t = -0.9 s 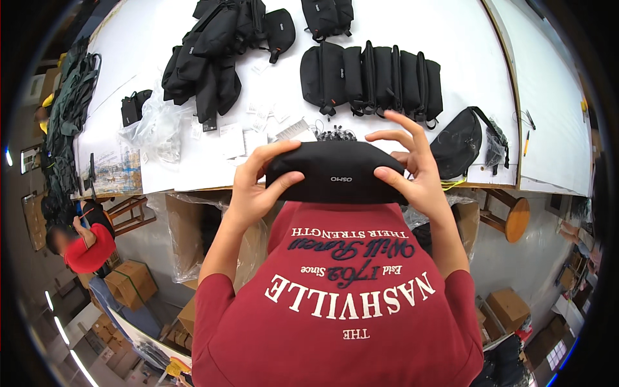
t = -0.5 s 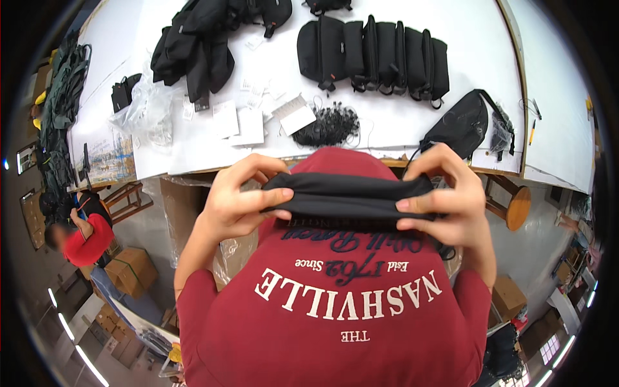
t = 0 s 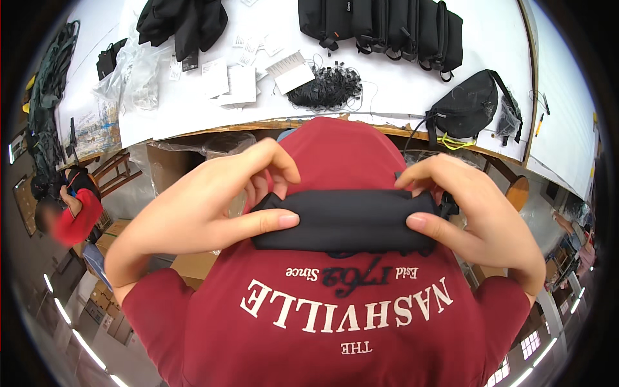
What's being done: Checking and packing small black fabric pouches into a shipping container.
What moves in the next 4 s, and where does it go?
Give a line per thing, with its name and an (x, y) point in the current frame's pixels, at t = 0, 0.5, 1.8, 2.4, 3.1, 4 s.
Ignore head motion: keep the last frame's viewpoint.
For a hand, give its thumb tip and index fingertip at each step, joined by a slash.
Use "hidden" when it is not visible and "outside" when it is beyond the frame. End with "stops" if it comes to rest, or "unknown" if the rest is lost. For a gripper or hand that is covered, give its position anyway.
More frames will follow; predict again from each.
black fabric pouch: (346, 222) (361, 150) (330, 5) hidden hidden hidden
bunch of black fabric pouches: (382, 24) (382, 24) (395, 34) (402, 37) (362, 10) (199, 181)
left hand: (290, 221)/(271, 205) (307, 132)/(283, 139) (349, 21)/(322, 1) (387, 27)/(355, 11) (339, 11)/outside (193, 206)/(195, 206)
right hand: (414, 224)/(424, 202) (421, 168)/(419, 138) (458, 48)/(456, 48) (438, 50)/(441, 50) (422, 16)/(417, 14) (184, 172)/(190, 148)

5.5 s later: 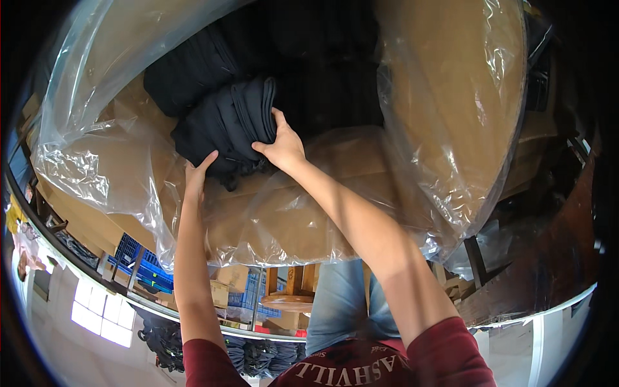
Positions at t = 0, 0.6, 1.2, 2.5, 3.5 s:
bunch of black fabric pouches: (227, 126) (356, 103) (330, 102) (332, 106) (327, 101)
left hand: (215, 153)/(201, 147) (337, 126)/(321, 111) (308, 123)/(264, 106) (300, 96)/(284, 73) (265, 60)/(258, 26)
right hand: (253, 147)/(274, 108) (385, 131)/(395, 111) (368, 114)/(384, 92) (374, 101)/(397, 87) (360, 136)/(370, 89)

